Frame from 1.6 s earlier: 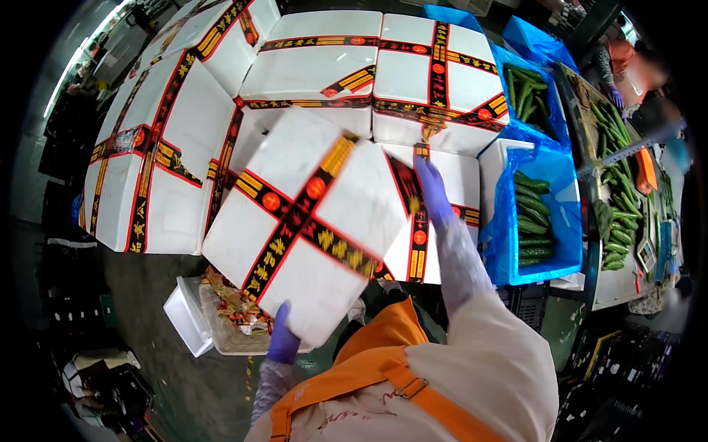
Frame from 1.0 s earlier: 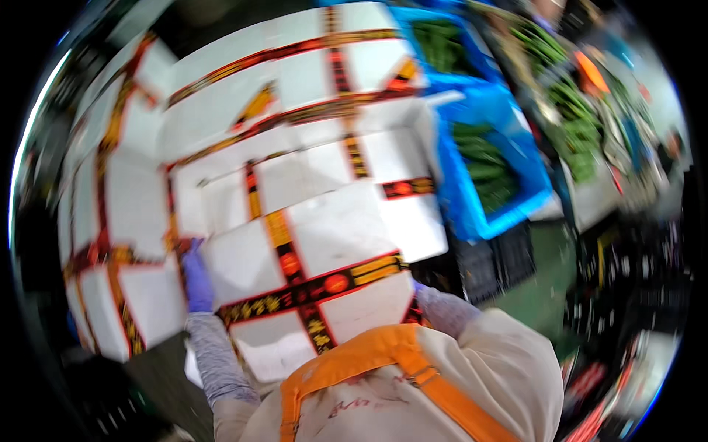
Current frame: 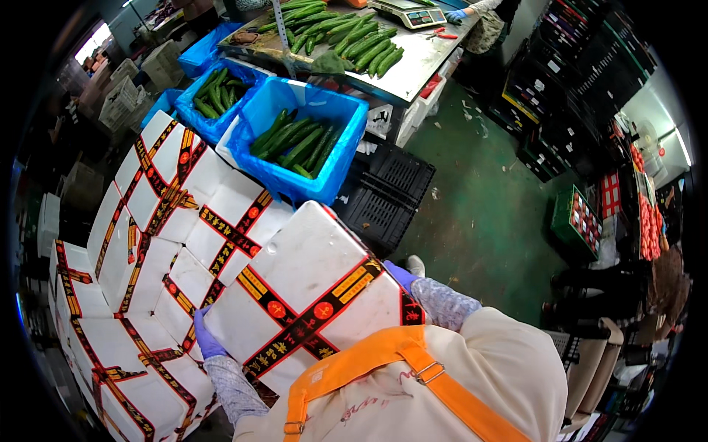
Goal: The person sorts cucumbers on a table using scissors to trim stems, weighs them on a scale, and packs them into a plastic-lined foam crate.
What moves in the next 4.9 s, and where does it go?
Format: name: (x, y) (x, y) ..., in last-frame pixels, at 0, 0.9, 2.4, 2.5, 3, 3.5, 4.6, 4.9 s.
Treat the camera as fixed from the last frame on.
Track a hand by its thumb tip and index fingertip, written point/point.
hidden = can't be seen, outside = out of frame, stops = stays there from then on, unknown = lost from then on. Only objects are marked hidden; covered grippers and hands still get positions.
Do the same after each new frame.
white foam crate: (304, 315) (388, 222) (395, 200) stops
white foam lid: (304, 315) (388, 220) (388, 197) stops
red-handled scissors: (438, 34) (438, 34) (422, 49) (421, 49) (408, 98) (411, 107) (464, 214) (467, 188)
red, black and yellow printed tape: (301, 328) (400, 219) (395, 183) stops
left hand: (195, 313)/(208, 309) (284, 242)/(295, 239) (408, 197)/(368, 193) (410, 192)/(368, 190) (426, 124)/(411, 120) (461, 190)/(455, 180) (431, 267)/(423, 266) (433, 267)/(424, 263)
right hand: (389, 257)/(381, 261) (430, 178)/(425, 188) (434, 55)/(434, 57) (432, 55)/(430, 55) (430, 112)/(413, 115) (431, 115)/(403, 122) (469, 206)/(454, 214) (477, 185)/(460, 191)

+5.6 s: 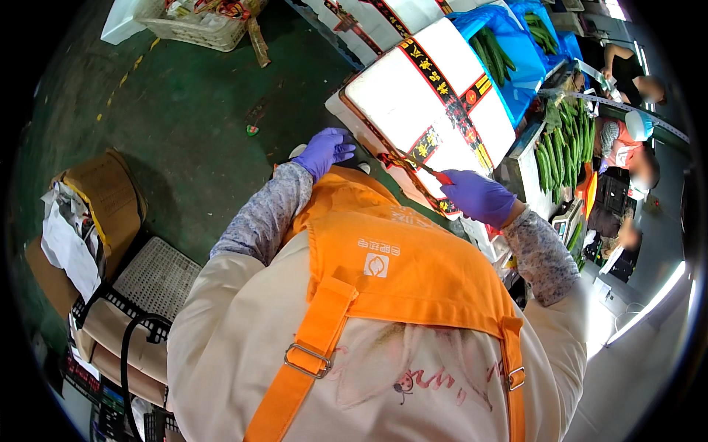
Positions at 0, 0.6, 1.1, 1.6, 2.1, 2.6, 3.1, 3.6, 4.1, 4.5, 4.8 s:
red-handled scissors: (434, 173) (402, 164) (399, 163) (407, 149) (399, 157) (395, 153) (434, 156) (389, 164) (425, 209) (444, 238) (447, 238)
red, black and yellow printed tape: (454, 110) (454, 110) (454, 110) (454, 110) (454, 110) (454, 110) (454, 110) (448, 112) (430, 96) (445, 106) (445, 106)
left hand: (342, 134)/(347, 132) (350, 132)/(352, 126) (362, 130)/(364, 125) (368, 127)/(364, 128) (378, 125)/(377, 127) (377, 124)/(370, 132) (375, 129)/(371, 133) (367, 128)/(364, 128) outside outside (338, 150)/(330, 138)
right hand: (446, 190)/(443, 188) (405, 191)/(407, 192) (400, 185)/(407, 183) (413, 154)/(423, 164) (406, 168)/(412, 165) (408, 163)/(409, 160) (453, 171)/(453, 163) (405, 166)/(408, 167) (417, 222)/(418, 215) (431, 244)/(434, 229) (437, 250)/(437, 238)

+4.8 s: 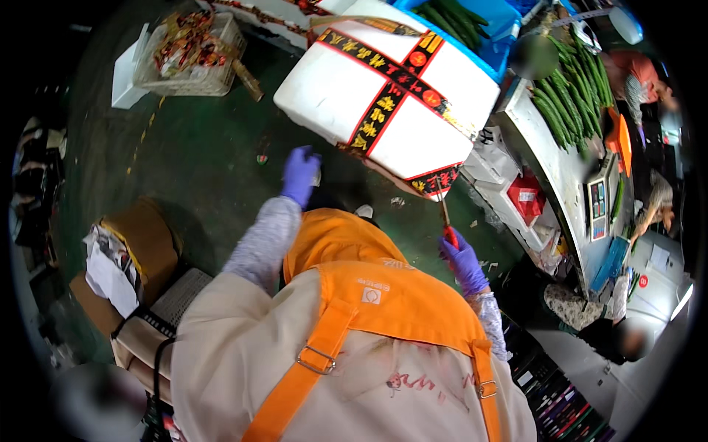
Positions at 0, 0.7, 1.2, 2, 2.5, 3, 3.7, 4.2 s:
red-handled scissors: (448, 224) (470, 241) (526, 200) (552, 147) stops
red, black and yellow printed tape: (400, 80) (400, 125) (399, 106) (398, 113) (421, 104) (425, 92) (462, 104) (441, 81)
left hand: (316, 156)/(309, 148) (411, 159)/(409, 160) (412, 138)/(409, 132) (407, 151)/(413, 161) (367, 142)/(380, 107) (371, 137)/(380, 108) (340, 86)/(313, 64) (316, 94)/(317, 93)
right hand: (440, 240)/(443, 227) (461, 253)/(463, 239) (512, 206)/(526, 198) (400, 180)/(405, 167) (495, 135)/(501, 143) (492, 78)/(490, 53) outside (462, 66)/(455, 56)

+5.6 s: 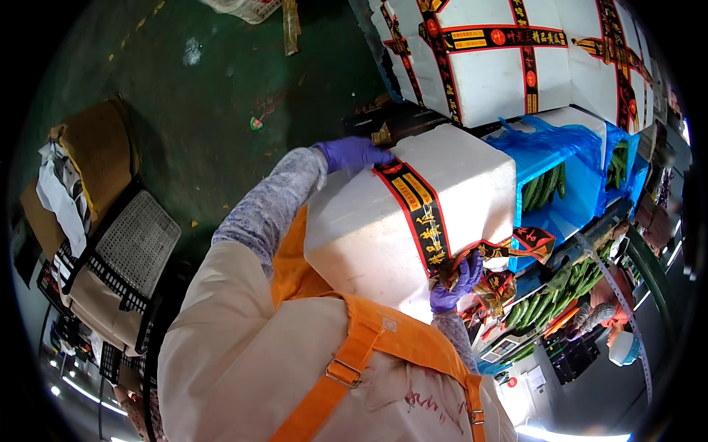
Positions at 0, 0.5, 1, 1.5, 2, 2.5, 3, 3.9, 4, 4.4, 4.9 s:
white foam lid: (415, 232) (415, 232) (415, 232) (415, 232) (415, 232) (415, 232) (415, 232) (436, 227) stops
red, black and yellow printed tape: (459, 260) (460, 245) (472, 258) (528, 352) (470, 294) (405, 273) (420, 307) (423, 266) (426, 281) (466, 279) (450, 241)
left hand: (386, 151)/(380, 156) (514, 264)/(499, 262) (434, 256)/(459, 231) (422, 243)/(451, 211) (426, 234)/(456, 206) (423, 233)/(454, 207) (434, 325)/(475, 297) (405, 264)/(448, 239) (400, 260)/(445, 240) (431, 361)/(481, 344) (465, 345)/(494, 334)
right hand: (444, 268)/(464, 257) (447, 263)/(468, 245) (497, 301)/(496, 294) (542, 391)/(546, 393) (472, 328)/(518, 321) (385, 324)/(389, 321) (407, 343)/(408, 336) (422, 314)/(421, 311) (426, 324)/(424, 321) (449, 376)/(479, 359) (464, 358)/(503, 325)

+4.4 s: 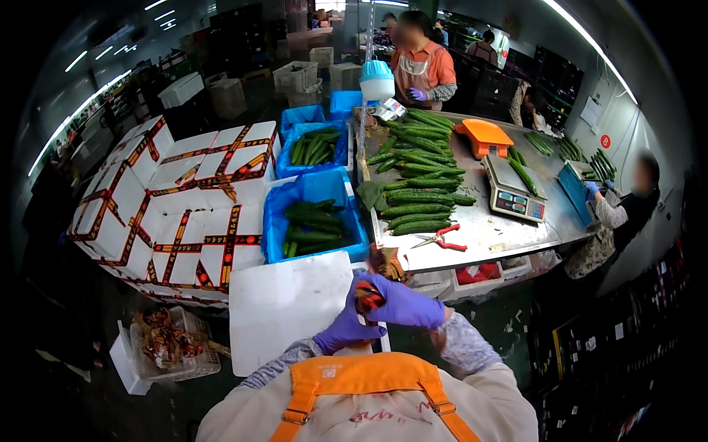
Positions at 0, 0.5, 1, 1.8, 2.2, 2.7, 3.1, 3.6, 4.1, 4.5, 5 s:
white foam lid: (297, 312) (297, 312) (297, 312) (297, 312) (297, 312) (297, 312) (297, 312) (297, 312) (297, 312) (290, 322) (200, 275)
red, black and yellow printed tape: (374, 287) (329, 303) (350, 273) (340, 320) (309, 335) (192, 367) (162, 337) stops
left hand: (385, 330)/(369, 280) (326, 304)/(316, 281) (122, 315)/(121, 301) (338, 327)/(323, 308) (305, 346)/(283, 334) (159, 353)/(168, 361) (128, 341)/(142, 338) (161, 282)/(179, 256) (316, 312)/(322, 301) (242, 349)/(236, 351) (185, 335)/(185, 330)
right hand: (372, 315)/(363, 284) (328, 305)/(324, 270) (345, 269)/(328, 269) (344, 318)/(335, 292) (318, 326)/(306, 318) (318, 330)/(317, 329) (292, 332)/(294, 333) (184, 321)/(184, 315) (315, 270)/(289, 265) (358, 337)/(362, 312) (308, 307)/(314, 294)

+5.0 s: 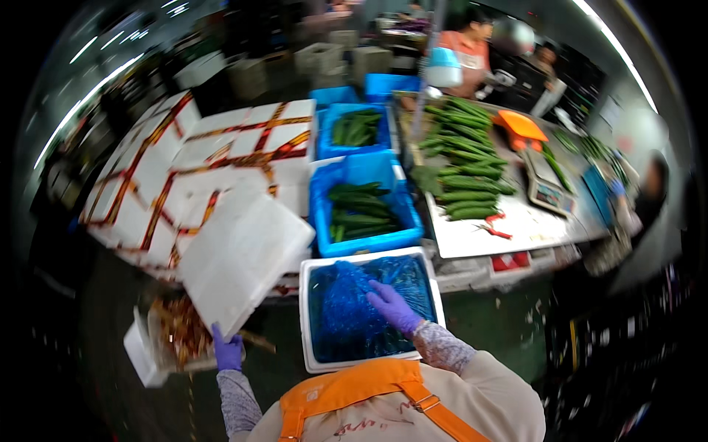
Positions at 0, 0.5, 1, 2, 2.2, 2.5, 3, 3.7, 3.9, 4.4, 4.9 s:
white foam lid: (243, 260) (236, 242) stops
blue plastic liner bag: (365, 307) (365, 307) (386, 306) (388, 327) (383, 337) (370, 319) (392, 315) (385, 322) (382, 327) (388, 319) (388, 311)
left hand: (221, 325)/(220, 318) (303, 302)/(287, 287) (380, 325)/(376, 323) (319, 350)/(313, 349) (301, 356)/(297, 356) (249, 262)/(237, 266) (277, 262)/(265, 257) (348, 376)/(346, 373) (326, 395)/(324, 386) (265, 325)/(250, 316) (271, 289)/(266, 287)
right hand: (375, 296)/(377, 282) (429, 316)/(438, 302) (411, 315)/(416, 314) (408, 383)/(406, 380) (468, 401)/(471, 396) (482, 310)/(493, 295) (460, 253)/(464, 242) (428, 368)/(427, 364) (435, 374)/(432, 372) (492, 286)/(491, 282) (506, 294)/(502, 300)

